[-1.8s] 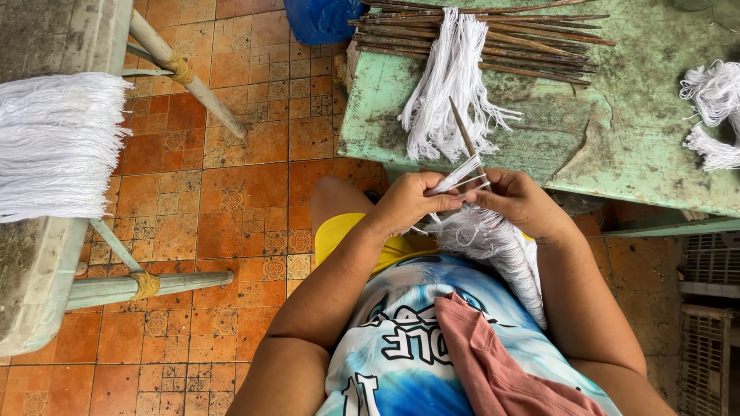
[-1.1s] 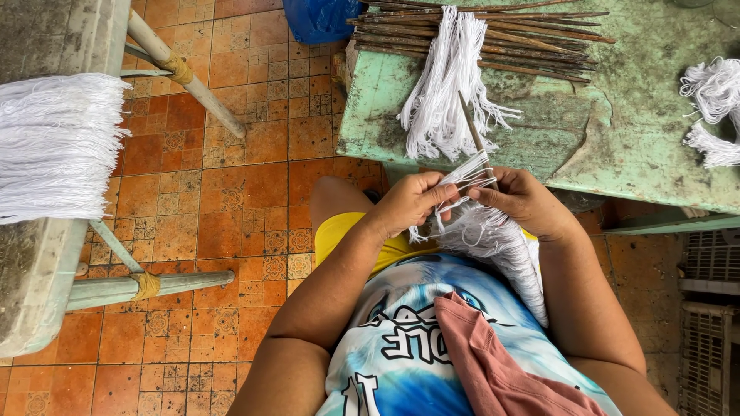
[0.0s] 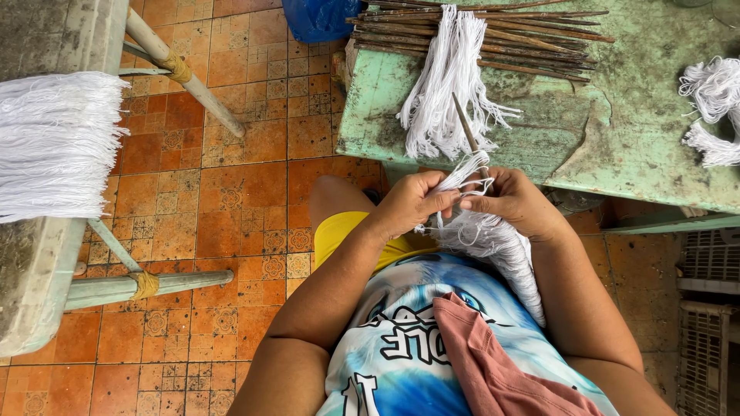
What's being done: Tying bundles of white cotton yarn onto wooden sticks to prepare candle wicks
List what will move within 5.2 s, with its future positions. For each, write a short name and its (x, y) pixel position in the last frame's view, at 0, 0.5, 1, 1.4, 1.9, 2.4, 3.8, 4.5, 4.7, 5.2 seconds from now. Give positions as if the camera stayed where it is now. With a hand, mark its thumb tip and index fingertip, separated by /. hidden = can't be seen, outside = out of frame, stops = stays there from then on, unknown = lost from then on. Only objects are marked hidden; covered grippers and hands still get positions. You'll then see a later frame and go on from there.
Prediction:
small bundle of white yarn: (460, 174) (457, 168) (449, 168) (446, 175) (455, 179) (459, 181) (449, 160) (452, 177) stops
left hand: (458, 196)/(453, 201) (444, 178)/(447, 185) (440, 170)/(441, 177) (457, 204)/(458, 195) (458, 208)/(456, 201) (472, 216)/(469, 205) (444, 164)/(447, 171) (468, 213)/(464, 194) (459, 204)/(456, 199) (449, 220)/(445, 214)
right hand: (454, 207)/(460, 194) (460, 204)/(467, 198) (486, 194)/(480, 173) (486, 203)/(477, 197) (487, 218)/(478, 194) (478, 215)/(481, 192) (480, 220)/(478, 178) (477, 197)/(469, 187) (481, 196)/(476, 188) (476, 191)/(478, 193)

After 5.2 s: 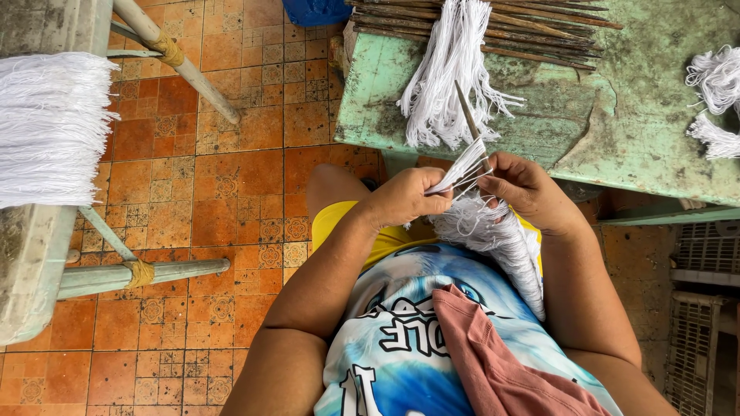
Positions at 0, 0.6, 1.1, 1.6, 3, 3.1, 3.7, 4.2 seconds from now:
dark pointed wooden stick: (474, 131) (454, 133) (505, 117) (502, 118) (514, 127) (527, 122) (503, 134) (503, 135)
large tapered bundle of white yarn: (498, 237) (490, 235) (506, 238) (514, 223) (515, 240) (518, 242) (510, 249) (508, 250)
small bundle of white yarn: (458, 169) (433, 150) (424, 165) (498, 140) (497, 152) (494, 155) (480, 165) (481, 168)
long light-brown wooden stick: hidden hidden hidden hidden outside outside (266, 40) (284, 45)
left hand: (451, 211)/(447, 205) (425, 161)/(425, 157) (349, 198)/(346, 200) outside outside (341, 3)/outside outside/(241, 37) outside/(261, 36)
right hand: (479, 182)/(481, 184) (461, 188)/(460, 185) (520, 158)/(493, 113) (518, 154)/(498, 110) (535, 167)/(496, 132) (544, 168)/(511, 128) (526, 174)/(470, 148) (523, 172)/(468, 149)

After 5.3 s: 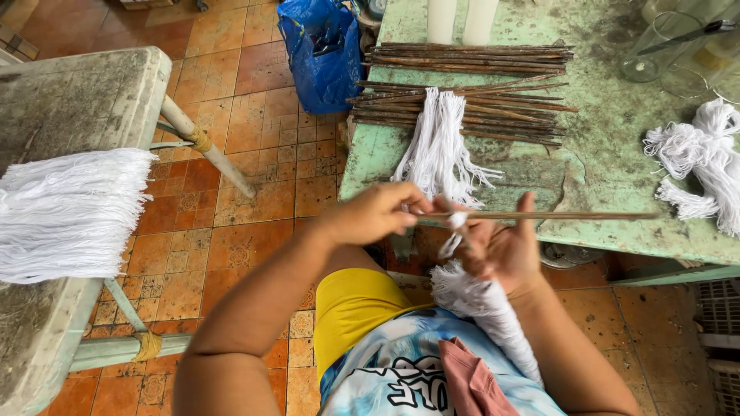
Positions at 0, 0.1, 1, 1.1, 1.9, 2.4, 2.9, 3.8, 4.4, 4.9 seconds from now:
dark pointed wooden stick: (466, 236) (454, 235) (497, 201) (497, 194) (509, 181) (488, 186) (484, 201) (478, 197) (495, 243) (449, 193)
large tapered bundle of white yarn: (486, 306) (483, 306) (510, 283) (510, 275) (508, 274) (495, 287) (494, 291) (495, 292) (491, 291) (478, 293)
small bundle of white yarn: (454, 229) (442, 208) (418, 127) (423, 134) stops
long light-brown wooden stick: (497, 215) (429, 187) (456, 64) (466, 75) (453, 92) stops
small bundle of white yarn: hidden hidden hidden hidden hidden hidden (485, 234) (477, 231) (426, 227) (444, 217)
left hand: (412, 221)/(424, 213) (430, 205)/(438, 184) (407, 74)/(433, 67) (434, 78)/(445, 76) (475, 178)/(480, 177) (491, 261)/(491, 261) (478, 229)/(473, 242) (489, 254)/(486, 249) (364, 255)/(369, 265) (452, 227)/(448, 200)
right hand: (534, 197)/(450, 208) (525, 199)/(438, 206) (498, 236)/(490, 234) (499, 231)/(492, 235) (511, 215)/(511, 218) (494, 223)/(483, 231) (495, 219)/(472, 211) (503, 225)/(486, 239) (485, 216)/(473, 209) (463, 222)/(458, 207)

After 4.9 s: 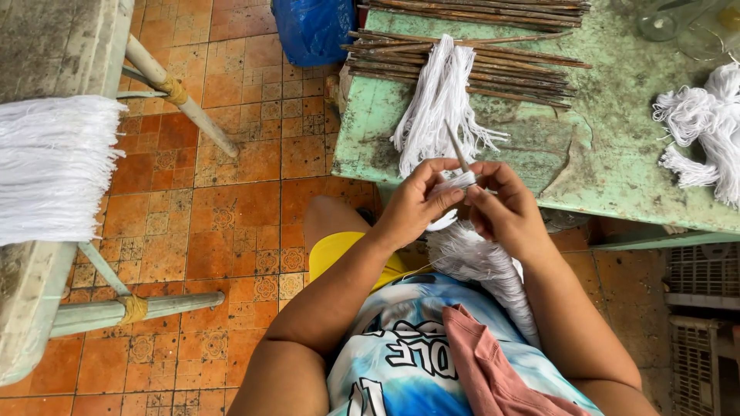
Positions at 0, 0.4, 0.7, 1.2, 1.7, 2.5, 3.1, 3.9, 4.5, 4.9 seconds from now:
dark pointed wooden stick: (460, 158) (480, 157) (478, 158) (475, 163) (471, 159) (471, 159) (473, 159) (474, 156) (468, 160) (468, 159)
small bundle of white yarn: (453, 184) (461, 191) (461, 190) (459, 191) (453, 192) (448, 203) (450, 201) (448, 199) (452, 200) (445, 203)
left hand: (460, 194)/(457, 165) (445, 181)/(453, 186) (447, 180)/(453, 183) (445, 178)/(448, 185) (440, 176)/(447, 181) (440, 176)/(447, 186) (440, 181)/(444, 186) (436, 183)/(436, 183) (441, 188)/(441, 189) (430, 183)/(431, 189)
right hand: (474, 189)/(468, 174) (478, 187)/(476, 188) (474, 193)/(474, 190) (487, 180)/(474, 189) (477, 190)/(466, 181) (473, 192)/(468, 182) (467, 201)/(466, 182) (474, 195)/(468, 179) (463, 196)/(462, 182) (461, 200)/(463, 183)

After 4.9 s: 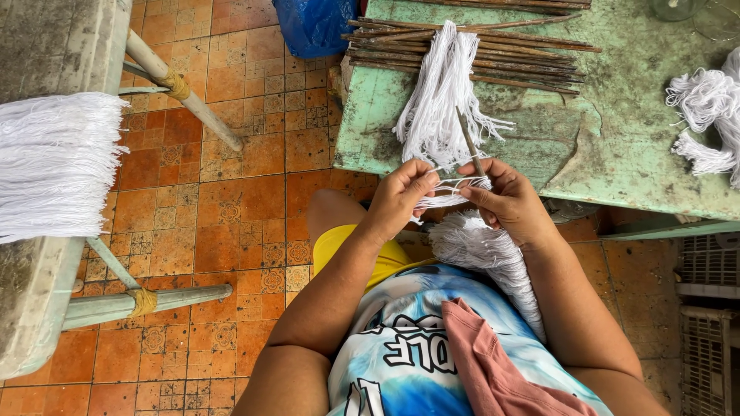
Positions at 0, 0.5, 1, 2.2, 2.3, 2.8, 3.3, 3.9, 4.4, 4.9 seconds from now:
dark pointed wooden stick: (472, 149) (471, 150) (485, 144) (454, 157) (465, 151) (470, 152) (456, 161) (459, 150) (486, 139) (468, 147)
large tapered bundle of white yarn: (489, 250) (491, 251) (493, 248) (483, 260) (486, 261) (487, 258) (474, 265) (467, 257) (479, 254) (474, 257)
small bundle of white yarn: (449, 195) (444, 202) (419, 208) (449, 203) (449, 199) (429, 199) (424, 201) (425, 198) (431, 199) (469, 194)
left hand: (433, 175)/(434, 181) (429, 168)/(434, 178) (358, 211)/(355, 227) (463, 208)/(466, 204) (445, 198)/(450, 199) (390, 185)/(399, 196) (386, 180)/(390, 192) (386, 173)/(393, 186) (381, 199)/(373, 221) (436, 215)/(449, 220)
right hand: (465, 192)/(467, 174) (464, 203)/(466, 186) (474, 195)/(478, 179) (465, 186)/(453, 184) (471, 184)/(461, 174) (474, 204)/(466, 178) (468, 199)/(454, 178) (463, 206)/(457, 176) (487, 177)/(483, 169) (470, 188)/(466, 174)

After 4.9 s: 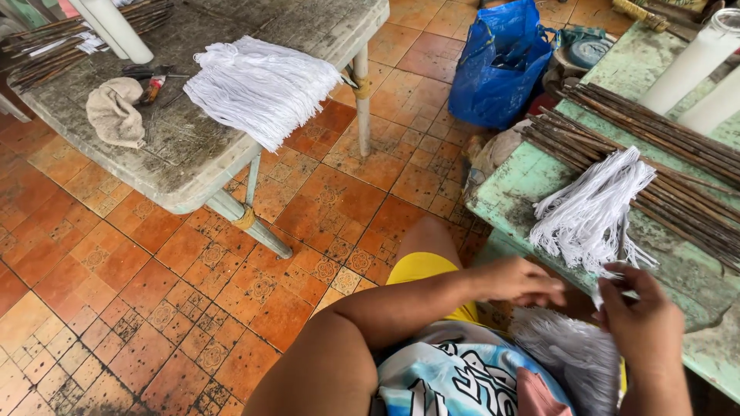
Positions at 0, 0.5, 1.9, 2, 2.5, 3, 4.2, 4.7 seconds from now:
dark pointed wooden stick: (625, 248) (606, 244) (593, 241) (613, 243) (627, 243) stops
large tapered bundle of white yarn: (572, 347) (575, 356) (592, 353) stops
small bundle of white yarn: (599, 289) (573, 270) (567, 285) (578, 288) (570, 268) (567, 268) stops
left hand: (556, 289)/(561, 301) (574, 279)/(579, 280) (569, 267)/(605, 242) (582, 289)/(597, 290) (560, 245)/(563, 249) (553, 240)/(558, 241) stops
right hand: (604, 283)/(605, 271) (592, 279)/(593, 270) (605, 271)/(582, 267) (627, 271)/(600, 265) (604, 291)/(613, 262) (603, 293)/(611, 263) (607, 281)/(613, 260) (609, 291)/(613, 267)

